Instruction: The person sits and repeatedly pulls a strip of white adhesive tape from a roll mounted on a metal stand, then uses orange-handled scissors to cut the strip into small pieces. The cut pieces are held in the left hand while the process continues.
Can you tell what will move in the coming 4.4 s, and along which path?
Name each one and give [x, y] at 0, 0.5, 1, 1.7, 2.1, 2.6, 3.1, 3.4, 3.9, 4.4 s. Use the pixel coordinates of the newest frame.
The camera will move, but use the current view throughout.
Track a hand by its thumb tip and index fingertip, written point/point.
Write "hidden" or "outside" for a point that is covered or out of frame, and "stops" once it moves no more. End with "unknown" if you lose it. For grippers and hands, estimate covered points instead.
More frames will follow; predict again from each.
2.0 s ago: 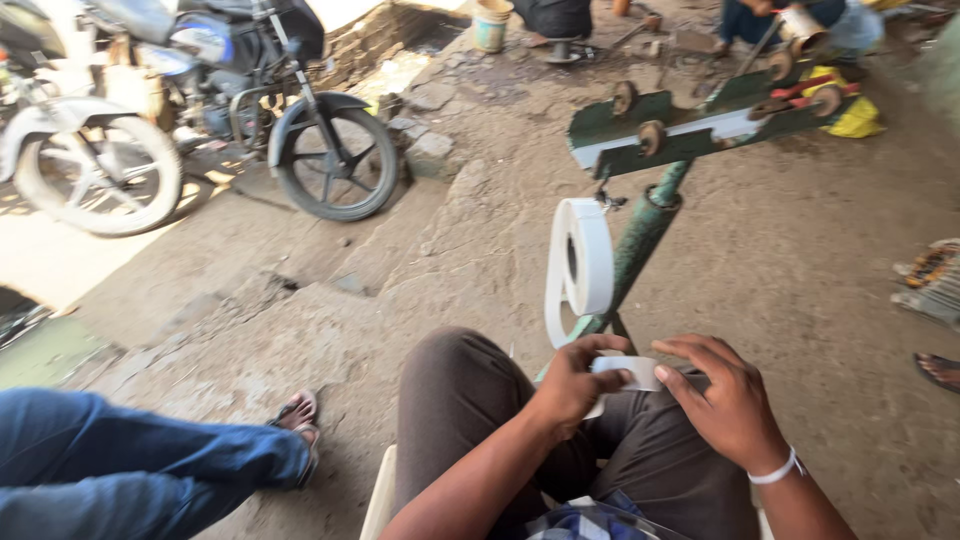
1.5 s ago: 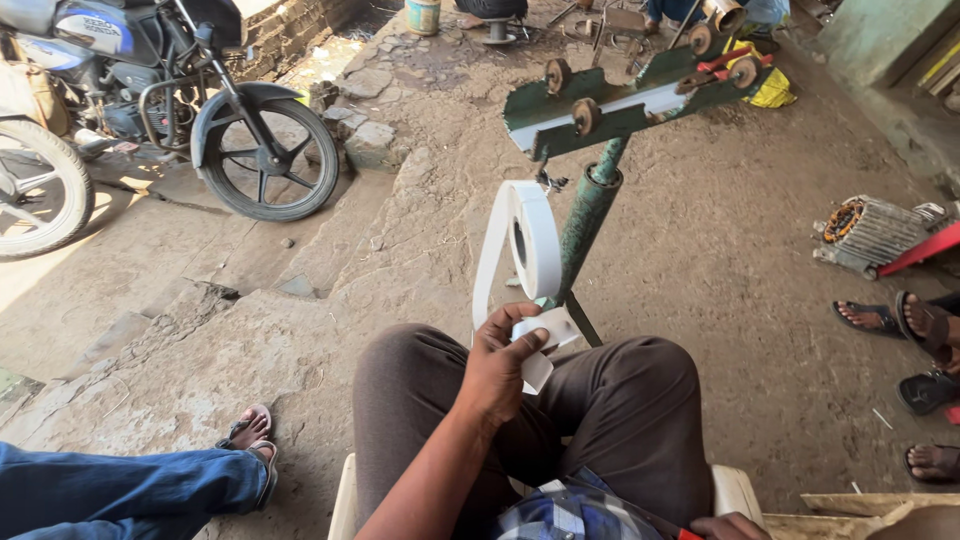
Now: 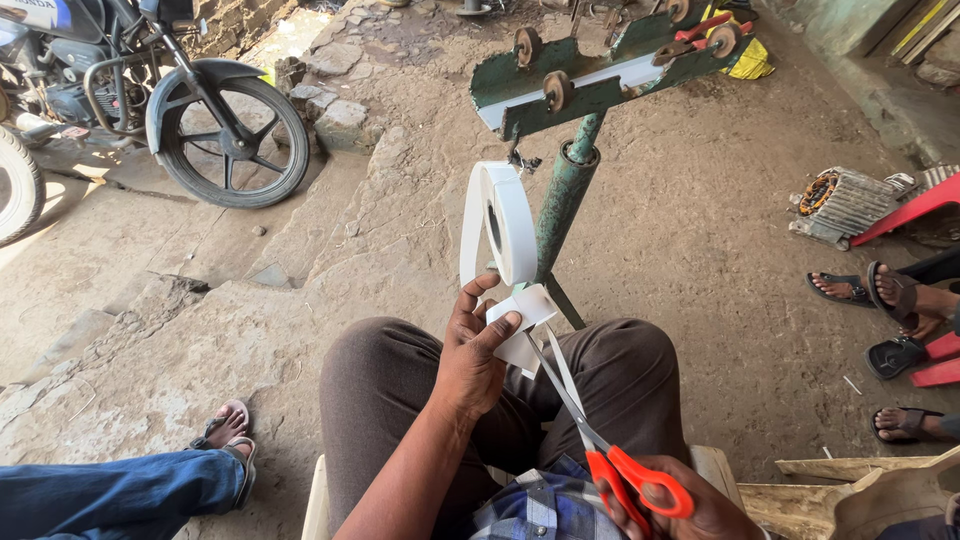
orange-handled scissors: [597, 447] [574, 415] [564, 411] [562, 412] [560, 409] [558, 409] [658, 500] [663, 517] [661, 528] [661, 528]
white tape strip with folded end: [518, 316] [522, 321] [527, 331] [527, 331] [531, 339] [530, 343] [516, 335] [523, 342] [539, 343] [532, 351]
white tape strip: hidden hidden hidden hidden hidden hidden [547, 334] [548, 331] [562, 338] [559, 303]
left hand: [517, 319]/[494, 280] [522, 323]/[493, 274] [529, 330]/[498, 281] [529, 331]/[498, 281] [534, 339]/[503, 288] [537, 342]/[508, 288] [526, 327]/[488, 275] [527, 328]/[498, 282] [544, 336]/[516, 279] [546, 338]/[515, 276]
right hand: [647, 476]/[600, 477] [600, 452]/[569, 449] [583, 448]/[559, 441] [579, 450]/[559, 442] [576, 442]/[555, 437] [570, 444]/[553, 443] outside/[693, 520] outside [648, 493]/[637, 431] [584, 279]/[590, 276]

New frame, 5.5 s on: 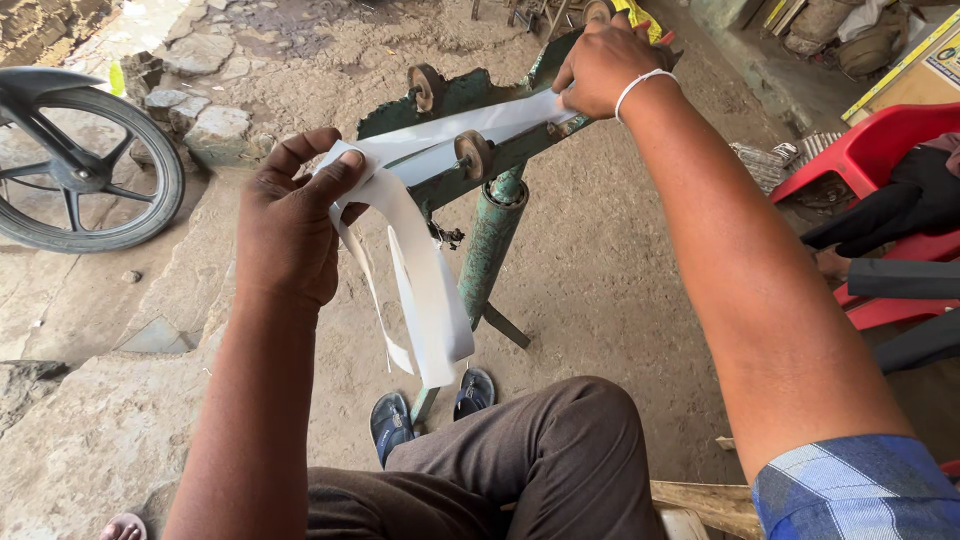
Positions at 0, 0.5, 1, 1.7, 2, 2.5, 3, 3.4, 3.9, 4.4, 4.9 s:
white tape strip with folded end: [423, 262] [432, 254] [431, 250] [414, 258] [418, 266] [414, 260] [432, 333] [515, 434] [495, 461] [501, 445] [499, 483]
white tape strip: [450, 129] [451, 143] [445, 152] [451, 141] [448, 142] [460, 146] [466, 153] stops
left hand: [349, 157]/[335, 136] [375, 184]/[347, 151] [387, 199]/[354, 157] [356, 210]/[325, 166] [362, 217]/[335, 177] [368, 222]/[339, 181] [418, 299]/[396, 227] [499, 408]/[491, 374] [500, 417]/[498, 414] [510, 427]/[529, 402] [501, 423]/[524, 412]
right hand: [565, 108]/[560, 88] [567, 88]/[567, 85] [536, 102]/[531, 89] [560, 73]/[554, 62] [543, 97]/[542, 85] [568, 94]/[562, 93] [582, 101]/[576, 90] [536, 437]/[533, 427] [516, 453]/[501, 441] [518, 468]/[542, 421] [540, 468]/[562, 415]

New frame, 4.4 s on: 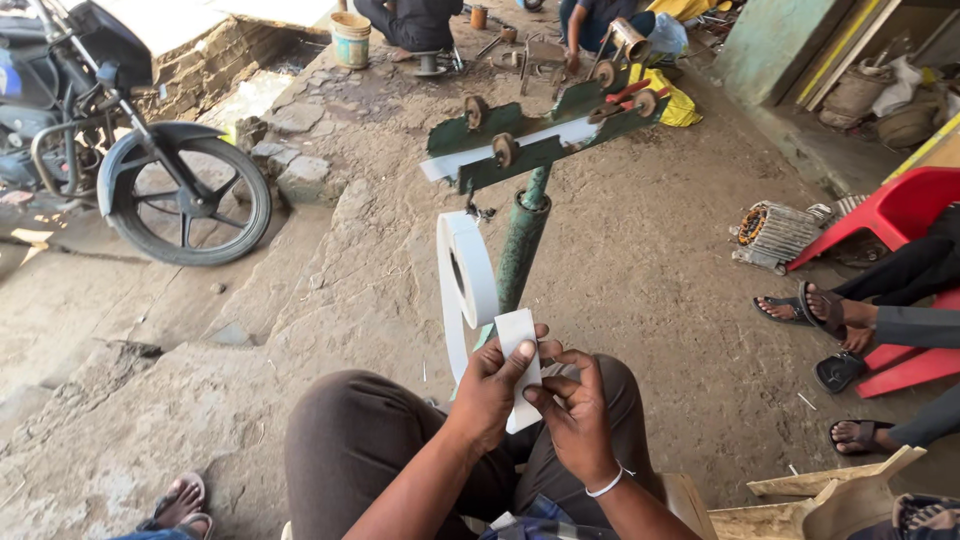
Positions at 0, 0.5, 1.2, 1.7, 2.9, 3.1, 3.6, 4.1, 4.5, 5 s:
orange-handled scissors: hidden outside outside outside outside outside outside outside [634, 515] [561, 465]
white tape strip with folded end: [519, 368] [516, 391] [496, 384] [421, 351] [401, 336] [404, 344] [508, 415] [461, 437] [455, 445] [459, 452]
left hand: [526, 342]/[542, 332] [519, 341]/[538, 339] [481, 336]/[500, 336] [314, 306]/[325, 289] [296, 301]/[257, 286] [497, 359]/[478, 299] [499, 362]/[497, 341] [471, 342]/[470, 328] [465, 348]/[464, 335] [468, 352]/[469, 339]
right hand: [532, 392]/[553, 359] [548, 368]/[566, 332] [509, 384]/[515, 340] [530, 390]/[520, 371] [525, 356]/[523, 351] [521, 357]/[520, 348] [538, 361]/[537, 340] outside/[642, 539] outside/[656, 524] [598, 492]/[568, 505]

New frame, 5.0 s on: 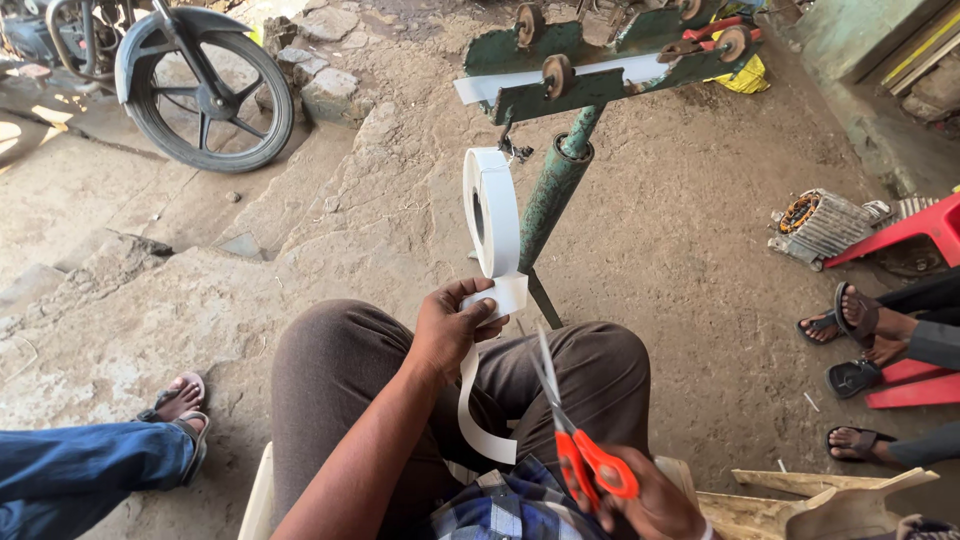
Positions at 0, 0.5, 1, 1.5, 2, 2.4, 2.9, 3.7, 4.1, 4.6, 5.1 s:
orange-handled scissors: [569, 429] [532, 393] [531, 393] [532, 394] [531, 390] [534, 390] [577, 422] hidden hidden hidden hidden
white tape strip with folded end: [466, 399] [464, 418] [463, 424] [461, 424] [461, 423] [465, 418] [462, 419] [496, 358] [390, 201] [464, 130] [452, 143]
white tape strip: hidden hidden hidden hidden hidden hidden [497, 317] [545, 300] [554, 80] [584, 41] [579, 64]
left hand: [490, 301]/[492, 288] [495, 313]/[477, 282] [495, 313]/[478, 283] [495, 314]/[479, 285] [500, 319]/[485, 289] [505, 321]/[494, 292] [506, 317]/[502, 294] [550, 284]/[548, 281] [455, 102]/[460, 96] [552, 24]/[548, 27] [539, 49]/[537, 49]
right hand: [604, 462]/[568, 467] [555, 420]/[529, 419] [550, 422]/[529, 421] [549, 424]/[528, 423] [548, 419]/[527, 420] [552, 418]/[528, 418] [590, 467]/[587, 457] [581, 289]/[575, 258] [656, 51]/[648, 39] [624, 34]/[609, 5] [617, 59]/[604, 39]

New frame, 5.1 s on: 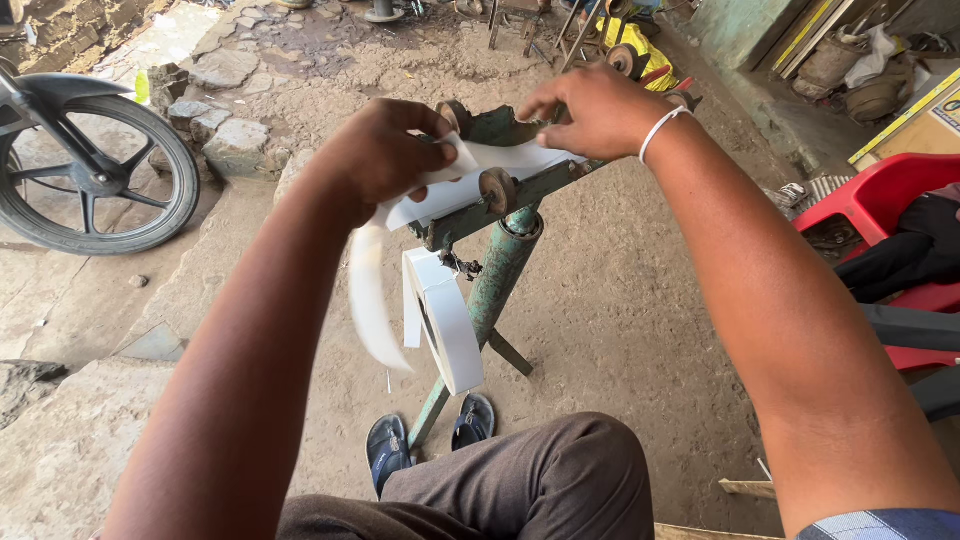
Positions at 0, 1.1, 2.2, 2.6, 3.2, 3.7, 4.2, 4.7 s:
white tape strip with folded end: [366, 278] [284, 254] [461, 426] [493, 369] [430, 466] [467, 514] [475, 504] [473, 506]
white tape strip: [502, 158] [475, 191] stops
left hand: [453, 154]/[451, 151] [395, 143]/[400, 141] [469, 376]/[470, 376] [497, 492]/[510, 485] [400, 440]/[409, 430] [440, 439]/[451, 418] [464, 460]/[472, 417] [458, 442]/[478, 427]
right hand: [544, 142]/[526, 118] [507, 311]/[512, 294] [470, 498]/[471, 470] [548, 412]/[507, 418] outside/[480, 532] [466, 521]/[480, 445] [471, 495]/[494, 427] [484, 500]/[504, 442]

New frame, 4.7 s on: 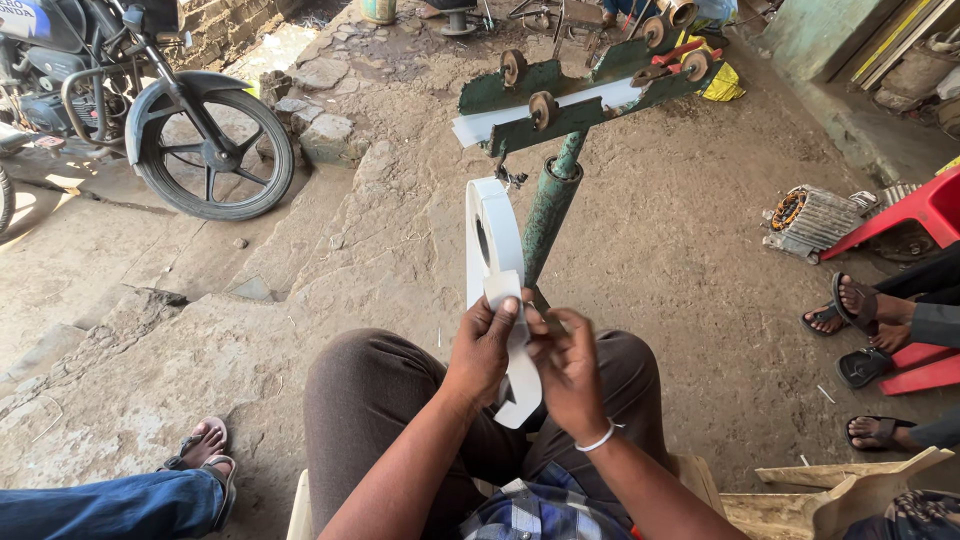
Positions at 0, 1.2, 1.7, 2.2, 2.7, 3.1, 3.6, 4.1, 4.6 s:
orange-handled scissors: [655, 521] [655, 521] [655, 521] [655, 521] [655, 521] [655, 521] [655, 521] [649, 538] [642, 471]
white tape strip with folded end: [519, 353] [510, 360] [428, 313] [418, 307] [486, 321] [542, 359] [518, 351] [510, 346] [507, 349]
left hand: [511, 302]/[527, 298] [512, 301]/[525, 301] [330, 259]/[337, 248] [300, 260]/[308, 249] [474, 319]/[405, 243] [552, 357]/[554, 333] [513, 345]/[501, 301] [504, 346]/[488, 305] [502, 349]/[488, 306]
right hand: [529, 343]/[546, 310] [525, 346]/[525, 291] [540, 357]/[529, 342] [551, 350]/[543, 340] [558, 343]/[554, 337] [557, 351]/[555, 345] [660, 483]/[653, 470] [652, 517]/[652, 498] [674, 500]/[650, 491]

